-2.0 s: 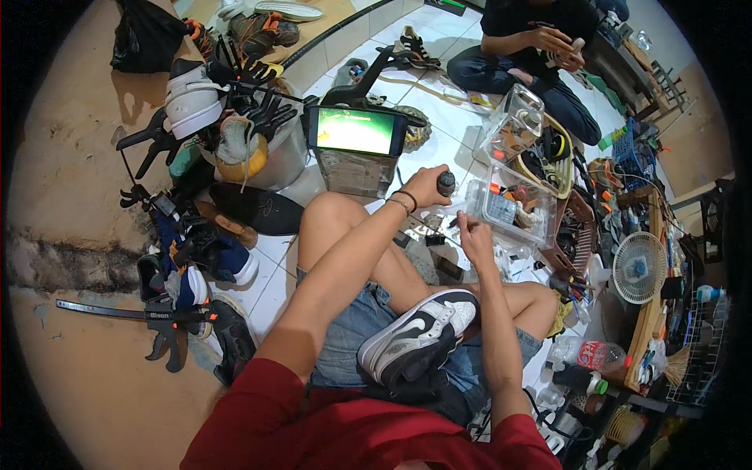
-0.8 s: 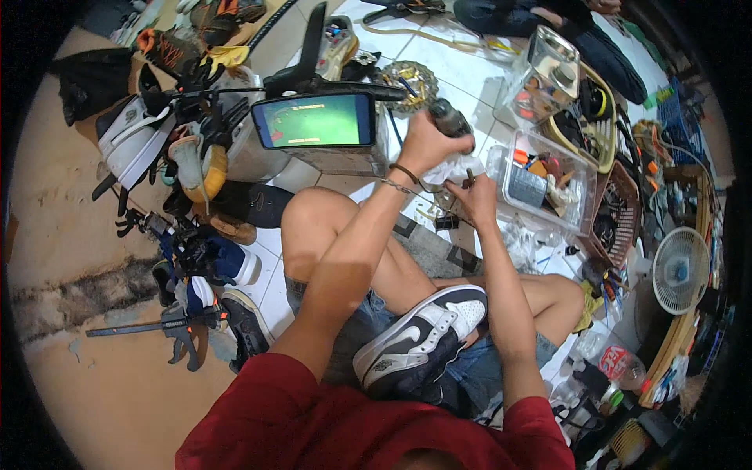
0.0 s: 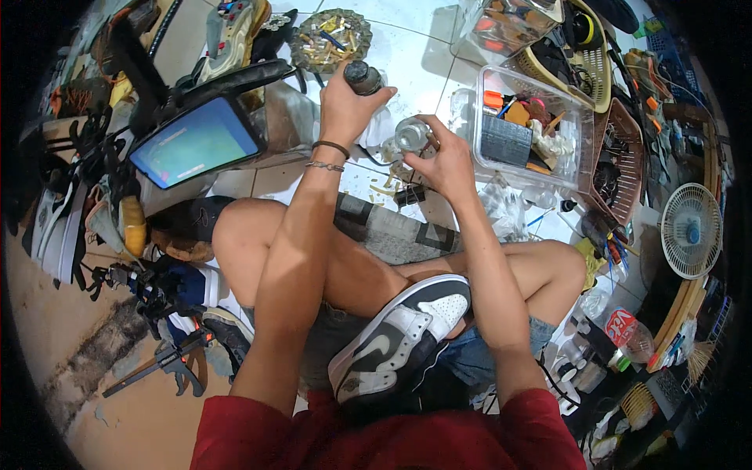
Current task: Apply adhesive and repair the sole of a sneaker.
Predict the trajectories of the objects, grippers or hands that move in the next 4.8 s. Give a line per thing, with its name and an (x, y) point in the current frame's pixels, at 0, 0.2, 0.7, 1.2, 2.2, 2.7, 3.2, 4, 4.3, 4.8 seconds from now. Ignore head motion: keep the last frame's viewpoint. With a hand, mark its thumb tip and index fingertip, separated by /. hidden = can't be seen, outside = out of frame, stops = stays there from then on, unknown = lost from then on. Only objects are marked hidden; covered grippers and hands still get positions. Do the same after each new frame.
dark bottle: (363, 80) (379, 87) (370, 78) (366, 86) (401, 74) (408, 84) (429, 101) (396, 61) (410, 76) (397, 77)
wooden-handled palette knife: (432, 142) (434, 144) hidden hidden (462, 141) (526, 139) (518, 137) (530, 159) (542, 241) (510, 455)
crumpled white plastic sheet: (378, 127) (384, 136) (377, 122) (376, 128) (402, 135) (431, 158) (476, 103) (420, 105) hidden hidden
left hand: (397, 90)/(368, 77) (404, 97)/(382, 81) (390, 75)/(372, 69) (384, 98)/(365, 80) (417, 87)/(394, 57) (423, 103)/(402, 60) (456, 133)/(461, 69) (413, 85)/(399, 61) (416, 96)/(394, 73) (415, 94)/(384, 55)
right hand: (408, 155)/(419, 122) (411, 157)/(422, 123) (414, 154)/(428, 123) (415, 151)/(430, 122) (431, 137)/(465, 89) (479, 110)/(474, 106) (482, 107)/(477, 89) (501, 129)/(500, 110) (591, 220)/(573, 213) outside

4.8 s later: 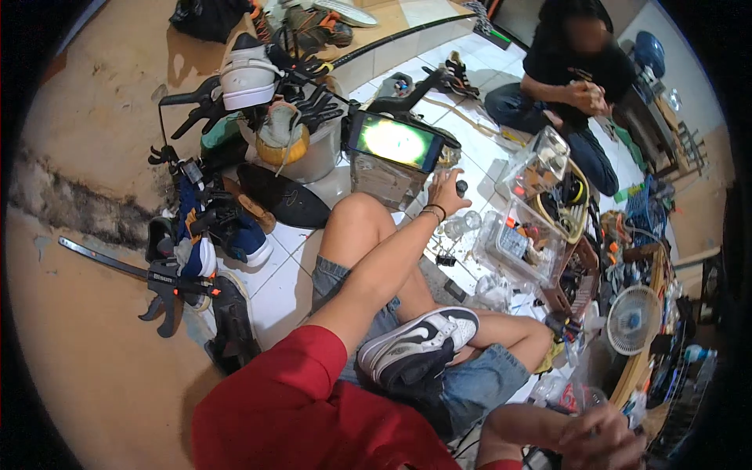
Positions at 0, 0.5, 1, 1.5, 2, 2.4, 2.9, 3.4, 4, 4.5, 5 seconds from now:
wooden-handled palette knife: (550, 337) outside hidden (533, 432) (509, 375) (535, 252) (477, 218) (472, 221) (506, 210) (492, 212) (557, 224)
left hand: (467, 202)/(461, 172) (473, 216)/(471, 173) (473, 227)/(478, 216) (481, 265)/(491, 255) (483, 270)/(493, 263) (458, 274)/(456, 273) (460, 292)/(458, 292) (460, 292)/(459, 291) (461, 290)/(459, 290) (462, 293)/(461, 293) (474, 339)/(469, 323)

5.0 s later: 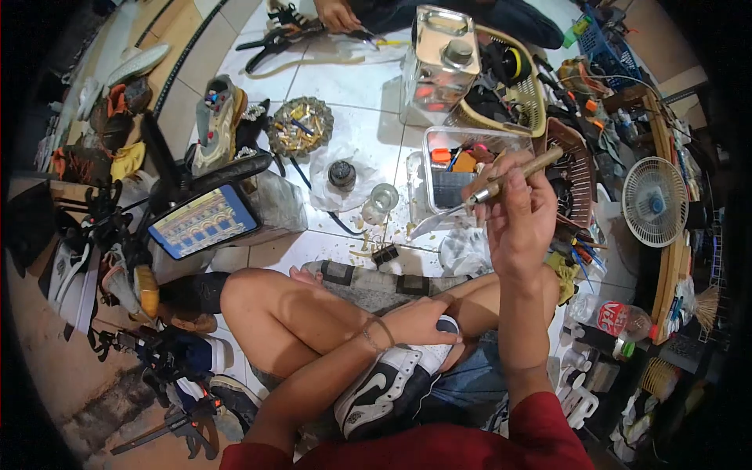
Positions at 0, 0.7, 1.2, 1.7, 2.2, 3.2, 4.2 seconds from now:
small clear glass jar: (381, 203) (381, 203) (397, 194) (388, 117) (413, 136) hidden hidden
wooden-handled palette knife: (499, 186) (550, 256) (536, 253) (529, 250) (528, 239) (472, 261) (475, 274)
black and white Nike sneaker: (397, 378) (391, 368) (399, 361) (399, 361) (393, 370) (440, 335) (426, 337)
left hand: (459, 338)/(449, 311) (446, 308)/(435, 290) (399, 203)/(395, 172) (389, 125)/(374, 103) (441, 311)/(429, 294) (404, 282)/(409, 257) (421, 286)/(405, 261)
right hand: (513, 170)/(497, 171) (539, 244)/(538, 241) (530, 241)/(527, 240) (519, 242)/(517, 242) (533, 232)/(513, 227) (463, 253)/(451, 245) (471, 264)/(457, 252)

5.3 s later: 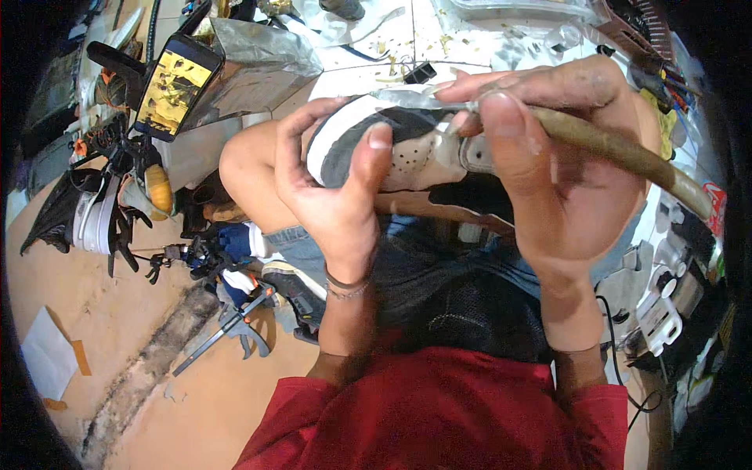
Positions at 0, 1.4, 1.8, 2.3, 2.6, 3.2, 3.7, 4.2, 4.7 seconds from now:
wooden-handled palette knife: (552, 125) (532, 133) (538, 143) (533, 144) (535, 144) (535, 153) (520, 145) (529, 169) (539, 163)
black and white Nike sneaker: (417, 153) (426, 163) (424, 163) (426, 167) (427, 167) (431, 171) (419, 162) (437, 175) (450, 171)
left hand: (380, 131)/(327, 105) (386, 154)/(344, 118) (387, 158)/(344, 123) (391, 166)/(345, 125) (387, 164)/(342, 124) (396, 171)/(351, 132) (383, 168)/(331, 134) (404, 180)/(363, 143) (396, 177)/(353, 143)
right hand: (488, 108)/(510, 100) (457, 123)/(473, 119) (478, 127)/(494, 119) (454, 132)/(473, 124) (469, 132)/(482, 125) (473, 144)/(489, 129) (449, 134)/(459, 122) (456, 156)/(467, 148) (458, 150)/(474, 148)

